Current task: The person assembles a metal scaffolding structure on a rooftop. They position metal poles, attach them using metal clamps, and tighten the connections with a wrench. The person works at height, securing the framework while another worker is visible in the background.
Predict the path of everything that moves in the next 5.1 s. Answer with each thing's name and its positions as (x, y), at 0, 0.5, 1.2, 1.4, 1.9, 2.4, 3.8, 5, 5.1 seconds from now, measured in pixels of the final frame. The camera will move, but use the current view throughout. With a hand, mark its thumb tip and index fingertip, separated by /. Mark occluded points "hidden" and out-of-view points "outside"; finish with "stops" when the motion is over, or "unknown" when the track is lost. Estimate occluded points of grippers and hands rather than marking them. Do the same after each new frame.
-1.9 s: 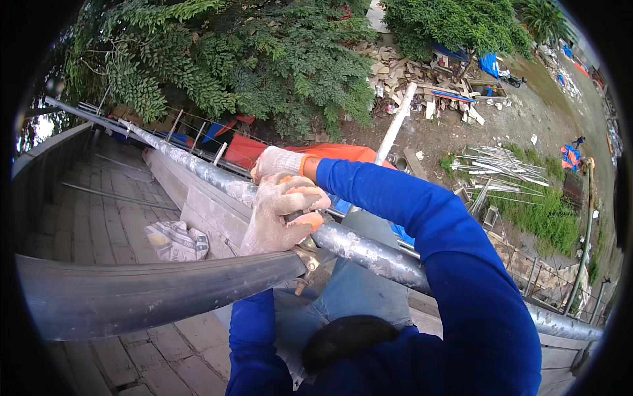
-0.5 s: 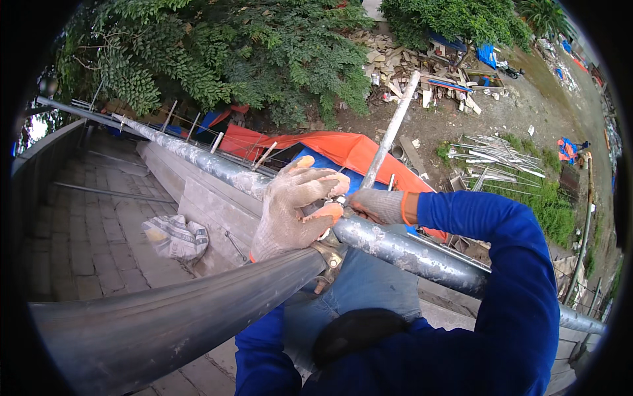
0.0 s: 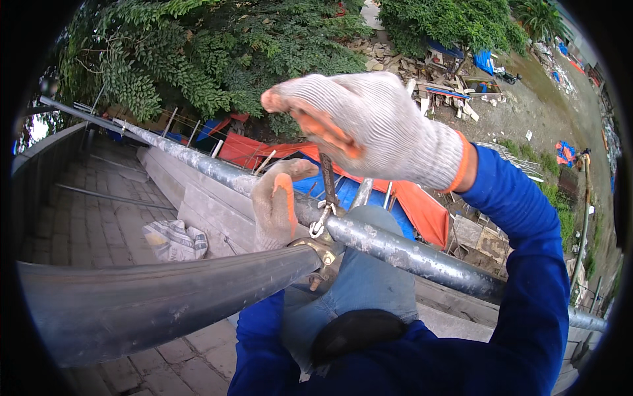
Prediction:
dark metal wrench: (327, 178) (373, 221) (358, 218) (353, 217) (372, 204) (317, 194) (398, 198) hidden hidden
left hand: (294, 176)/(307, 169) (321, 212)/(328, 199) (304, 195)/(308, 177) (324, 217)/(336, 197) (327, 204)/(333, 191) (273, 206)/(283, 188) (359, 196)/(355, 179) (328, 226)/(337, 217) (327, 220)/(335, 205)
right hand: (311, 131)/(273, 102) (387, 220)/(389, 237) (275, 177)/(272, 179) (353, 209)/(355, 226) (422, 220)/(403, 177) (257, 173)/(255, 170) (440, 198)/(427, 183) (218, 163)/(205, 166) (220, 159)/(211, 165)

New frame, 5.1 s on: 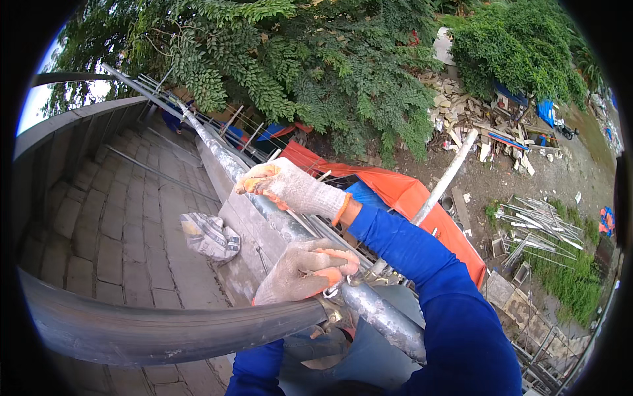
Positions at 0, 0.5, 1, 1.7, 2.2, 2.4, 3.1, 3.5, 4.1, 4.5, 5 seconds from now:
dark metal wrench: hidden hidden hidden hidden hidden hidden hidden hidden (394, 236) (392, 245) (367, 251)
left hand: (339, 276)/(351, 263) (332, 265)/(343, 246) (343, 252)/(347, 238) (343, 244)/(340, 224) (344, 232)/(339, 204) (351, 225)/(348, 202) (350, 230)/(353, 210) (330, 316)/(303, 252) (289, 293)/(274, 246) (270, 299)/(253, 256) (262, 321)/(245, 285)
right hand: (256, 190)/(246, 193) (290, 203)/(284, 204) (327, 210)/(315, 209) (347, 207)/(335, 211) (396, 210)/(383, 218) (405, 213)/(393, 222) (434, 244)/(423, 252) (434, 247)/(423, 254) (412, 268)/(415, 263) (397, 261)/(407, 276) (371, 254)/(364, 245)

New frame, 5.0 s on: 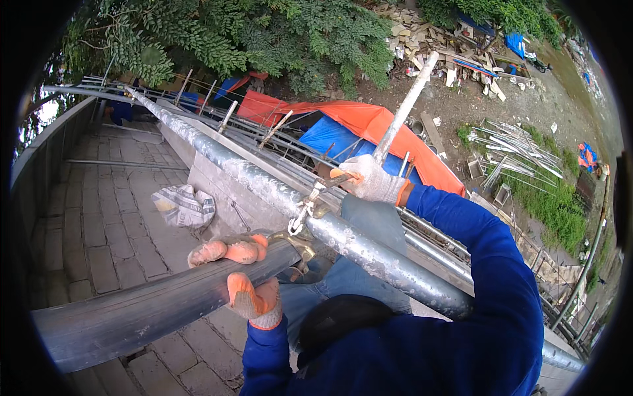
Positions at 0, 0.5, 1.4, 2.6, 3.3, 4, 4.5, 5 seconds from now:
dark metal wrench: (337, 181) (324, 199) (326, 194) (354, 203) (338, 203) (302, 196) (313, 207) (358, 148)
left hand: (233, 279)/(209, 243) (236, 305)/(216, 252) (238, 294)/(216, 251) (242, 301)/(218, 255) (236, 303)/(218, 254) (226, 292)/(208, 254) (225, 286)/(211, 250) (227, 270)/(225, 242)
right hand: (342, 183)/(333, 175) (320, 189)/(328, 185) (316, 194)/(320, 190) (358, 198)/(355, 197) (341, 205)/(346, 198) (289, 187)/(302, 183) (318, 201)/(328, 203) (356, 178)/(358, 192)

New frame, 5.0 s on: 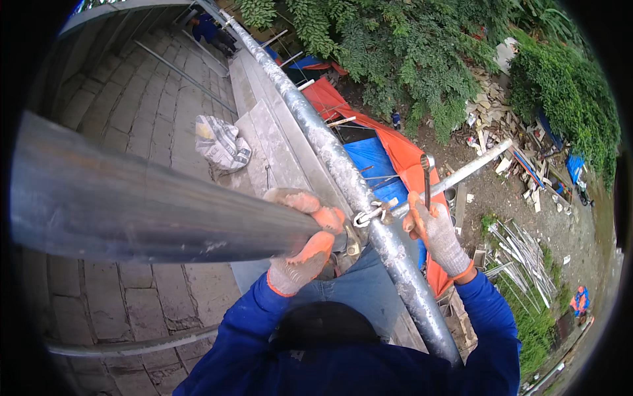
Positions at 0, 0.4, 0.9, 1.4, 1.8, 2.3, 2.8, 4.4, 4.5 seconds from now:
dark metal wrench: (427, 184) (476, 208) (372, 302) (359, 298) (371, 288) (374, 281) (357, 252) (378, 276) (375, 297)
left hand: (288, 223)/(293, 197) (388, 231)/(380, 192) (331, 271)/(377, 235) (369, 269)/(392, 245) (363, 274)/(399, 247) (363, 246)/(387, 227) (312, 239)/(361, 205) (357, 279)/(387, 251) (358, 292)/(389, 262)
right hand: (415, 207)/(406, 219) (466, 248)/(457, 239) (384, 332)/(391, 328) (355, 326)/(368, 332) (363, 313)/(374, 331) (359, 312)/(371, 322) (349, 269)/(354, 272) (367, 309)/(370, 324) (366, 310)/(369, 327)

